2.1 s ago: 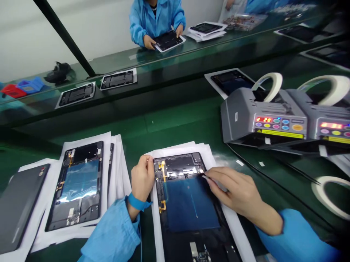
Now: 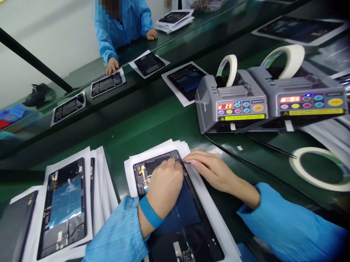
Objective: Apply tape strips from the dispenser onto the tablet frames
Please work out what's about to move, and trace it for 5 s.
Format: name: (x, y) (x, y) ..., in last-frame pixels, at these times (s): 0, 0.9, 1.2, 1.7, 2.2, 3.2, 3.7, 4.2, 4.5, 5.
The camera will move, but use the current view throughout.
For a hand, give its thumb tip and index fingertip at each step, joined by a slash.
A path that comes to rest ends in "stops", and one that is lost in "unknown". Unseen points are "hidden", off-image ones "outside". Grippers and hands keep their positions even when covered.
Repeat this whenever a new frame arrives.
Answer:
black tweezers: hidden (194, 169) (193, 169) (187, 174) (188, 176) (189, 177) (189, 177) (189, 176) (188, 177) (188, 180)
small white tape strip: hidden (180, 167) (180, 168) hidden hidden (177, 174) (177, 175) (178, 176) (178, 177) (179, 179)
right hand: (191, 161)/(182, 164) (189, 169)/(181, 166) (189, 171)/(181, 167) (184, 174)/(177, 165) (184, 176)/(177, 167) (186, 175)/(177, 166) (185, 176)/(178, 168) (185, 174)/(177, 167) (185, 175)/(178, 167) (183, 178)/(178, 168)

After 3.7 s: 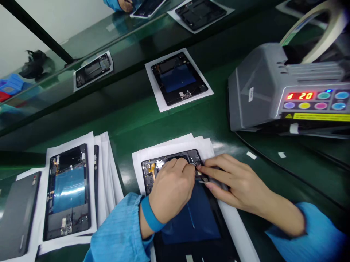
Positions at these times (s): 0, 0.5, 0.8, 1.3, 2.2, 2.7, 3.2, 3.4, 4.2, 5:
black tweezers: (212, 183) (212, 182) (211, 183) (209, 186) (210, 171) (206, 171) (242, 168) (263, 166) outside (221, 169)
small white tape strip: (197, 179) (198, 181) (198, 182) (198, 183) (198, 164) (196, 165) (194, 166) (194, 166) stops
small white tape strip: outside outside outside outside outside outside outside outside outside (218, 182)
left hand: (193, 173)/(193, 175) (194, 172)/(193, 174) (194, 172)/(192, 175) (191, 173)/(190, 177) (193, 178)/(191, 180) (194, 178)/(192, 181) (193, 178)/(192, 179) (191, 175)/(191, 177) (191, 190)/(196, 172) (153, 192)/(152, 174)
right hand: (207, 180)/(197, 170) (207, 179)/(196, 169) (206, 180)/(197, 168) (203, 183)/(196, 168) (204, 166)/(200, 160) (202, 166)/(198, 161) (199, 169)/(195, 165) (199, 172)/(191, 163) (339, 152)/outside (233, 188)/(225, 183)

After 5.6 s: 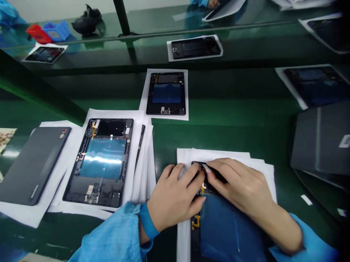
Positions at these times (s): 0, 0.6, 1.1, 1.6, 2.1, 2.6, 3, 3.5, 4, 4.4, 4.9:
tablet frame on white sheet: (167, 94) (167, 94) (167, 94) (173, 94) (218, 212) (231, 218) stops
black tweezers: (217, 175) hidden hidden hidden hidden hidden (334, 206) (286, 201) (283, 205) (288, 204) (287, 189)
small white tape strip: (206, 168) (201, 170) (196, 174) (196, 174) hidden hidden hidden hidden hidden hidden hidden
small white tape strip: outside outside outside outside outside outside (312, 188) (280, 192) (277, 198) (277, 196) (275, 177)
left hand: (205, 198)/(205, 173) (203, 197)/(205, 181) (202, 200)/(201, 183) (195, 193)/(201, 183) (212, 223)/(206, 213) (197, 217)/(195, 195) (270, 207)/(261, 201) (261, 182)/(255, 185) (260, 188)/(255, 187) (258, 197)/(255, 191) (256, 195)/(255, 196)
right hand: (212, 169)/(207, 166) (209, 176)/(204, 172) (164, 126)/(166, 121) (194, 116)/(193, 116) outside outside (315, 197)/(309, 189) (284, 195)/(267, 179) (280, 198)/(264, 180) (279, 197)/(265, 183) (280, 180)/(273, 174)

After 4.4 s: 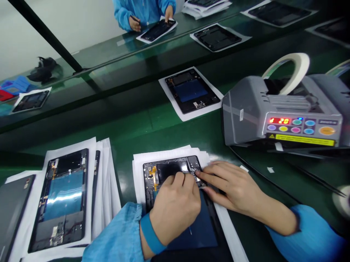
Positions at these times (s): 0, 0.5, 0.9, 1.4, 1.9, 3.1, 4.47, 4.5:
black tweezers: (211, 188) (208, 176) (207, 177) (207, 177) hidden (313, 219) hidden hidden
small white tape strip: (200, 185) (195, 169) (194, 169) (193, 169) hidden (196, 174) stops
small white tape strip: outside outside outside outside outside (275, 196) (156, 171) (156, 171)
left hand: (192, 190)/(193, 184) (190, 189)/(192, 189) (192, 189)/(193, 189) (193, 188)/(193, 186) (191, 187)/(192, 184) (197, 201)/(194, 186) (155, 197)/(155, 177) (155, 196)/(154, 177)
right hand: (205, 185)/(196, 175) (203, 170)/(199, 166) (201, 170)/(198, 168) (200, 171)/(197, 169) (203, 176)/(196, 172) (272, 206)/(268, 204) (156, 172)/(156, 171) (156, 172)/(156, 171)

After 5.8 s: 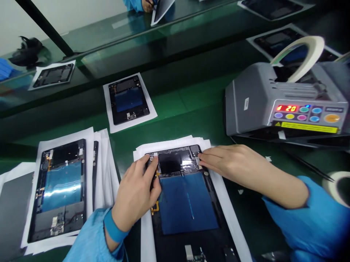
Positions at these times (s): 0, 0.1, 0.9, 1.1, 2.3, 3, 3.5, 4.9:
tablet frame on white sheet: (129, 99) (129, 99) (129, 99) (129, 99) (129, 99) (116, 126) (189, 221) (192, 210)
small white tape strip: (282, 135) (282, 135) (282, 135) (282, 135) (282, 135) (282, 135) (282, 135) (209, 170)
left hand: (155, 176)/(157, 158) (155, 176)/(158, 158) (140, 151)/(141, 152) (141, 151)/(142, 154) (139, 197)/(139, 184) (97, 192)/(131, 182) (159, 224)/(154, 190) (204, 165)/(203, 167)

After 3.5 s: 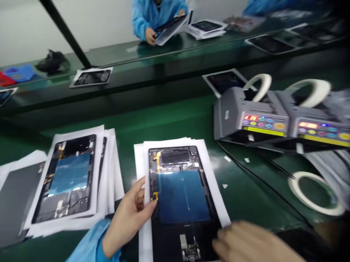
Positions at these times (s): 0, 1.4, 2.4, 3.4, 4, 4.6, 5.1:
tablet frame on white sheet: (182, 198) (186, 191) stops
black tweezers: hidden (208, 164) (208, 167) (207, 172) (206, 162) (205, 163) (214, 170)
small white tape strip: (251, 138) (199, 161) (199, 165) (198, 169) (197, 156) stops
left hand: (157, 199)/(154, 176) (196, 157)/(195, 160) (195, 161)/(192, 167) (191, 161)/(191, 165) stops
right hand: (226, 223)/(218, 218) (206, 162)/(198, 156) (205, 164)/(198, 159) (204, 168)/(199, 160) (202, 157)/(200, 155) (202, 157)/(202, 158) (201, 157)/(198, 158)

